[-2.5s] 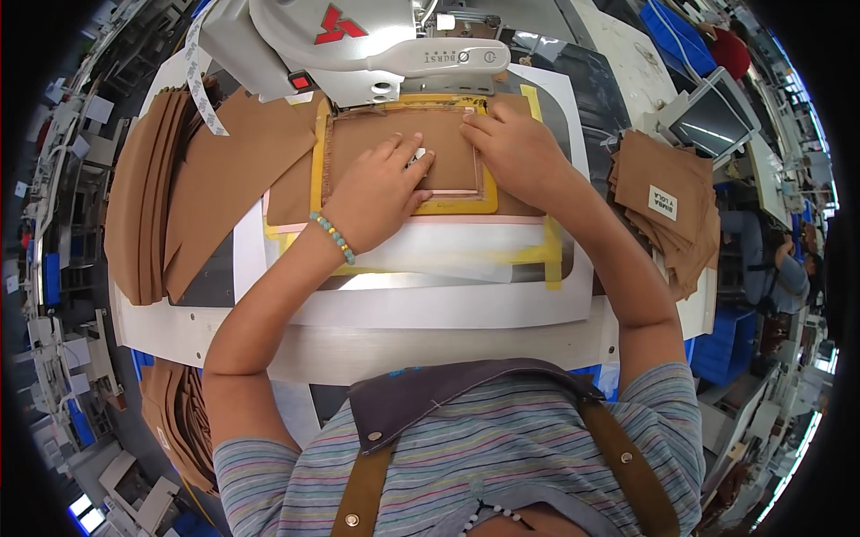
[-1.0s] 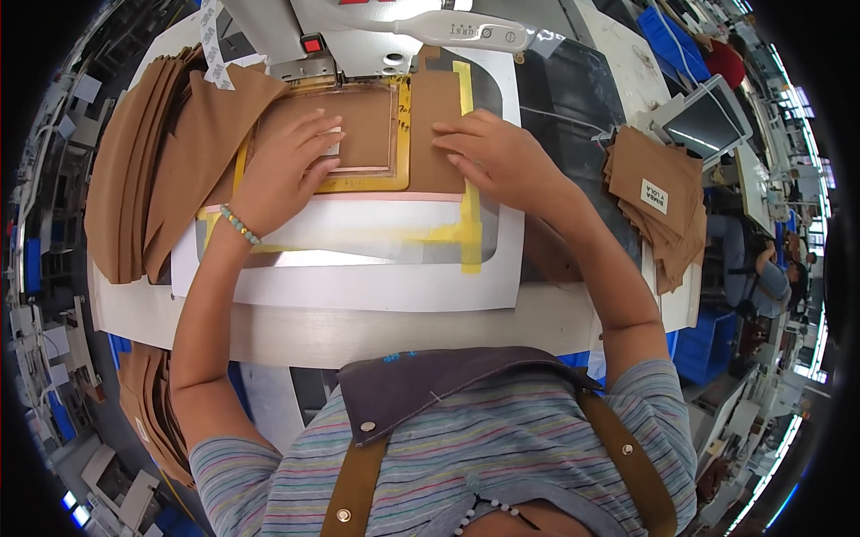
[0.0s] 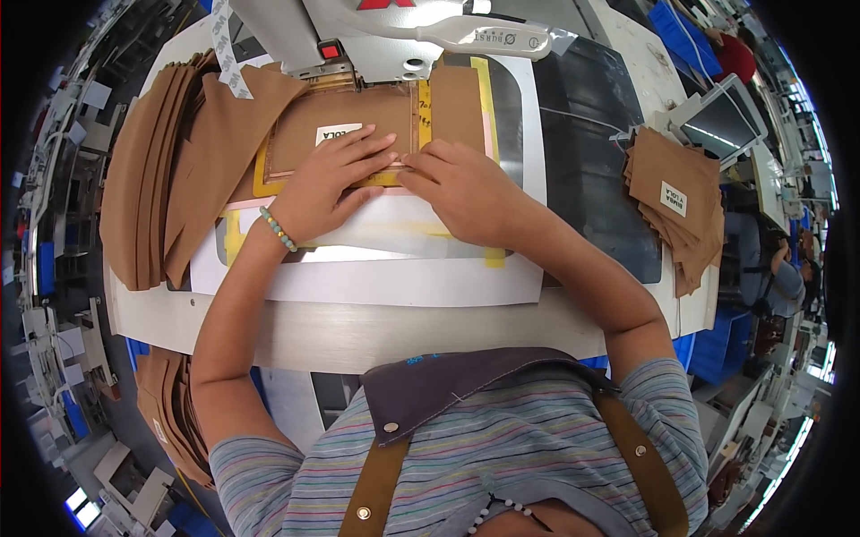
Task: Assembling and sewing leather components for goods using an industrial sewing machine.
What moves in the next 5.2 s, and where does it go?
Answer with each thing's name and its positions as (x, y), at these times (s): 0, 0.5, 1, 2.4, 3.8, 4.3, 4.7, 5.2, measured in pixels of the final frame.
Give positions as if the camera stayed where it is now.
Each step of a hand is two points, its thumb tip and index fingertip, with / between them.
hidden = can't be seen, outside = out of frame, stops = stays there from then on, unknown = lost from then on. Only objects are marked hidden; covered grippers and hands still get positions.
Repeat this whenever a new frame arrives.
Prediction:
brown leather panel with labelled pocket: (352, 129) (355, 108) (359, 90) (384, 75) (261, 124) (224, 233) (214, 251) (119, 394)
yellow sewing frame with white template sheet: (356, 180) (358, 155) (368, 122) (468, 119) stops
left hand: (371, 192)/(394, 157) (372, 163)/(395, 131) (374, 126)/(393, 103) (242, 138)/(235, 113) (189, 130)/(180, 109) (172, 324)/(161, 322) (159, 310)/(143, 298) (101, 460)/(87, 452)
right hand: (431, 197)/(403, 179) (429, 175)/(406, 154) (450, 148)/(436, 129) (472, 255)/(462, 240) (486, 254)/(475, 243) (496, 195)/(474, 184) (483, 175)/(466, 159) (487, 178)/(461, 155)

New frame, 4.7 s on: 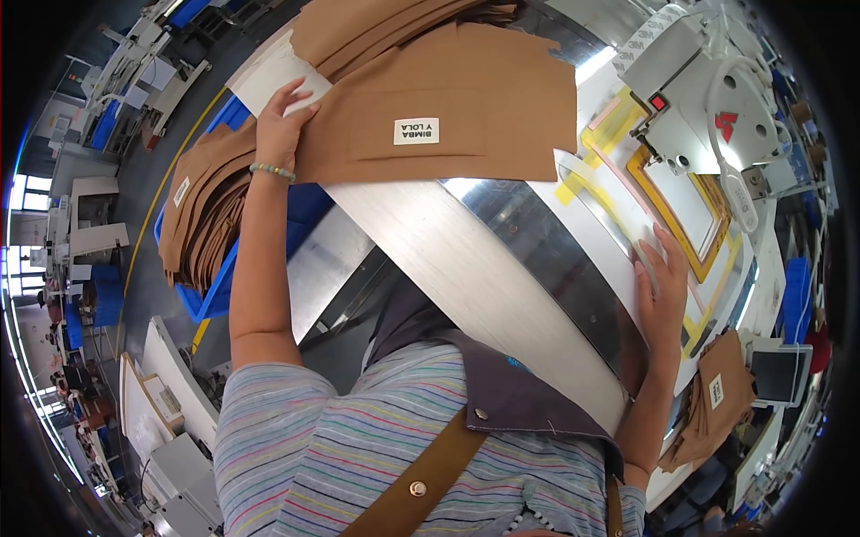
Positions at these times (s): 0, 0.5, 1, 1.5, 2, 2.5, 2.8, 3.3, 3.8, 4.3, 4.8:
brown leather panel with labelled pocket: (437, 114) (190, 127) (208, 174) (202, 171) (208, 185) stops
left hand: (311, 103)/(305, 82) (106, 161)/(101, 143) (181, 189)/(164, 185) (194, 180)/(176, 173) (259, 226)/(252, 219) (244, 154)/(244, 148) (552, 180)/(570, 165) (551, 179)/(572, 149) (566, 164)/(574, 153) (565, 156)/(570, 154) (570, 167)/(565, 153)
right hand: (645, 266)/(646, 246) (643, 270)/(643, 240) (645, 270)/(644, 239) (644, 271)/(643, 240) (644, 276)/(644, 244) (674, 268)/(679, 249) (646, 269)/(662, 241) (632, 266)/(643, 240) (647, 268)/(656, 246) (651, 266)/(656, 249) (648, 266)/(651, 244)

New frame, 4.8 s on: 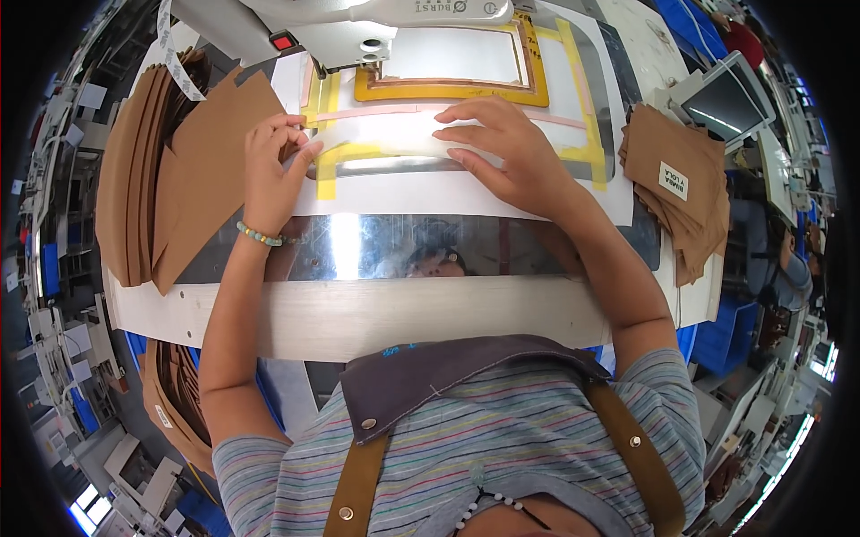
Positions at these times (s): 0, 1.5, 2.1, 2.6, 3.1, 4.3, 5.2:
brown leather panel: (208, 168) (208, 168) (208, 168) (208, 168) (208, 168) (208, 168) (203, 143)
left hand: (322, 153)/(310, 145) (367, 145)/(361, 109) (385, 144)/(370, 91) (379, 138)/(367, 88) (378, 137)/(366, 90) (377, 137)/(352, 92) (199, 147)/(196, 137)
right hand: (460, 158)/(441, 138) (462, 66)/(463, 70) (430, 72)/(433, 72) (520, 79)/(519, 78) (522, 86)/(520, 86) (430, 67)/(428, 70) outside

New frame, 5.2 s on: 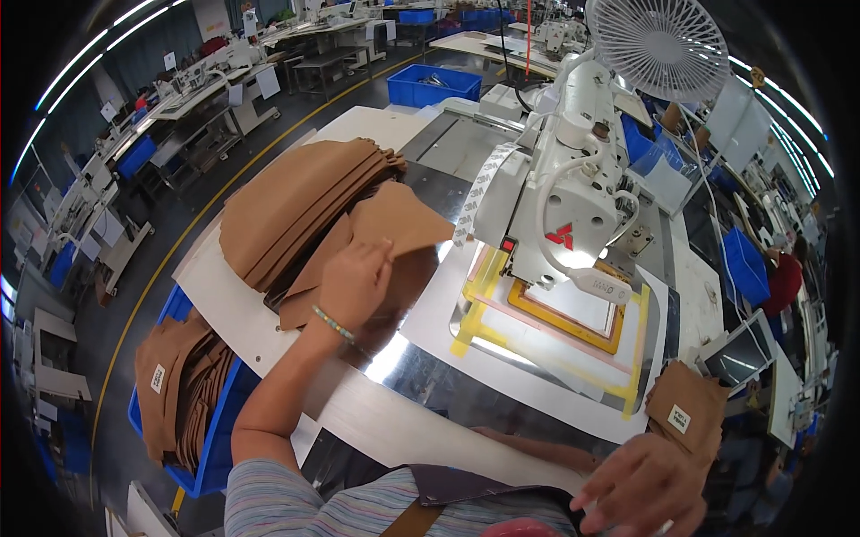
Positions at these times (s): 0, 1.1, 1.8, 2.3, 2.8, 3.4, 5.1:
brown leather panel: (376, 248) (391, 284) (449, 275) (554, 303) (559, 300) (573, 307) (570, 305)
left hand: (389, 257)/(388, 247) (283, 341)/(286, 329) (322, 280)/(328, 274) (465, 287)/(472, 277) (464, 267)/(471, 245) (463, 320)/(480, 294) (454, 310)/(463, 283)
right hand: outside (477, 319)/(472, 310) (520, 333)/(519, 327) (624, 365)/(621, 362) (619, 370)/(622, 349) (608, 385)/(629, 356) (609, 386)/(627, 360)

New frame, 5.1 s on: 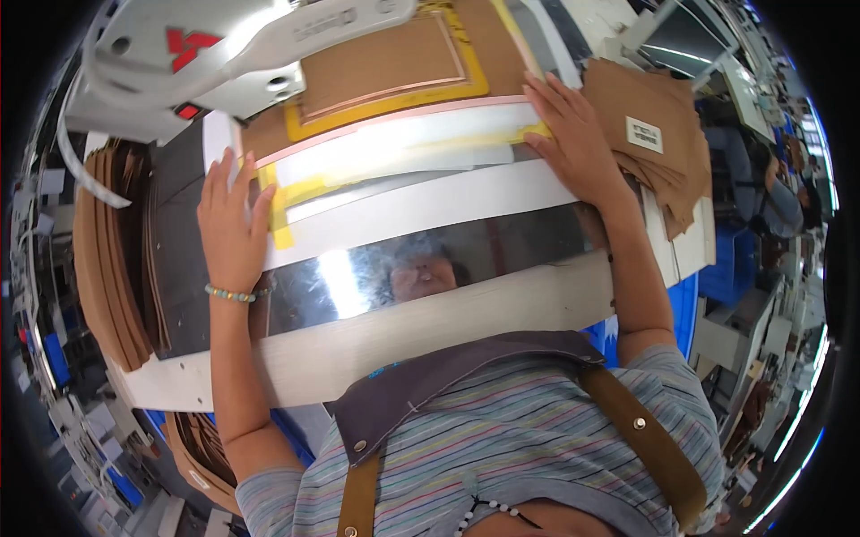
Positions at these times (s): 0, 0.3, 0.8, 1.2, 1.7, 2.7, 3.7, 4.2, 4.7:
brown leather panel: (383, 70) (398, 71) (398, 71) (398, 71) (398, 71) (398, 71) (398, 71) (398, 71) (389, 103)
brown leather patch with white label: (642, 121) (634, 114) (603, 61) (364, 69) (361, 76) (369, 80) (367, 69) (352, 74) (371, 97)
yellow sewing frame with white template sheet: (392, 110) (392, 110) (392, 110) (392, 110) (392, 110) (392, 110) (392, 110) (392, 110) (391, 148)
left hand: (265, 189)/(250, 155) (254, 191)/(245, 156) (246, 177)/(236, 141) (271, 124)/(272, 107) (287, 110)/(304, 77) (289, 87)/(295, 60) (269, 84)/(270, 78) (260, 94)/(263, 82) (254, 141)/(251, 115)
right hand: (528, 134)/(532, 89) (613, 99)/(615, 72) (614, 62)/(616, 61) (385, 46)/(370, 50) (355, 67)/(337, 68) (328, 108)/(307, 116) (343, 92)/(314, 103) (327, 81)/(301, 85) (339, 89)/(312, 90)

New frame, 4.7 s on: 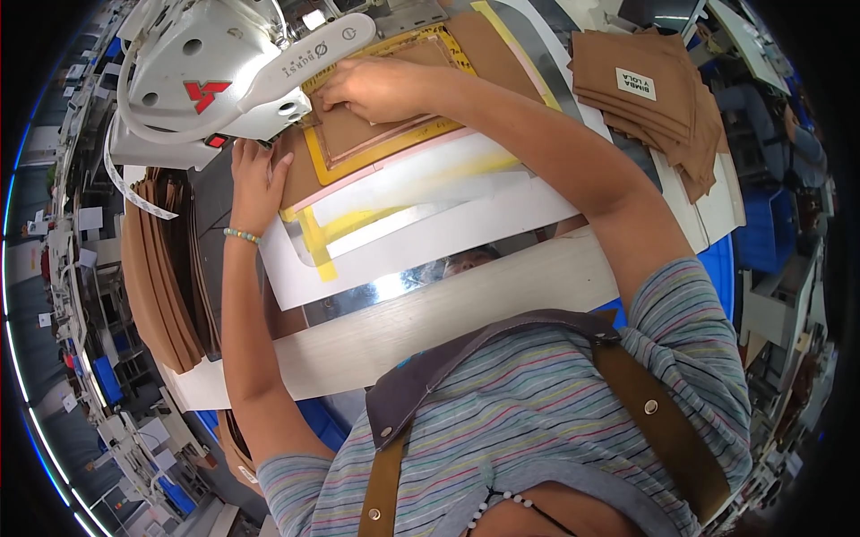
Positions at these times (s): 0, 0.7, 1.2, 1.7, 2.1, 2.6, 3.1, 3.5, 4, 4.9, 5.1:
brown leather panel: (390, 107) (396, 137) (402, 134) (395, 136) (379, 143) (345, 160) (313, 181) (290, 189) (275, 205) (272, 195) (271, 189)
brown leather patch with white label: (382, 105) (401, 133) (400, 133) (398, 135) (387, 137) (351, 148) (320, 167) (295, 178) (289, 186) (283, 181) (281, 175)
yellow sewing frame with white template sheet: (406, 148) (420, 180) (425, 180) (419, 184) (404, 187) (374, 201) (342, 217) (321, 227) (311, 234) (307, 224) (307, 219)
left hand: (284, 157)/(278, 134) (324, 187)/(325, 171) (352, 180)/(359, 142) (356, 176)/(359, 140) (378, 161)/(374, 131) (380, 160)/(375, 129) (366, 160)/(357, 129) (347, 158)/(337, 130) (299, 207)/(298, 177) (332, 216)/(337, 176) (334, 210)/(338, 172)
right hand: (352, 102)/(328, 105) (390, 123)/(370, 122) (474, 107)/(450, 87) (467, 107)/(444, 88) (458, 96)/(433, 85) (427, 106)/(403, 102) (394, 123)/(366, 118) (401, 132)/(376, 125) (400, 159)/(379, 150) (374, 204)/(356, 198) (377, 198)/(354, 191)

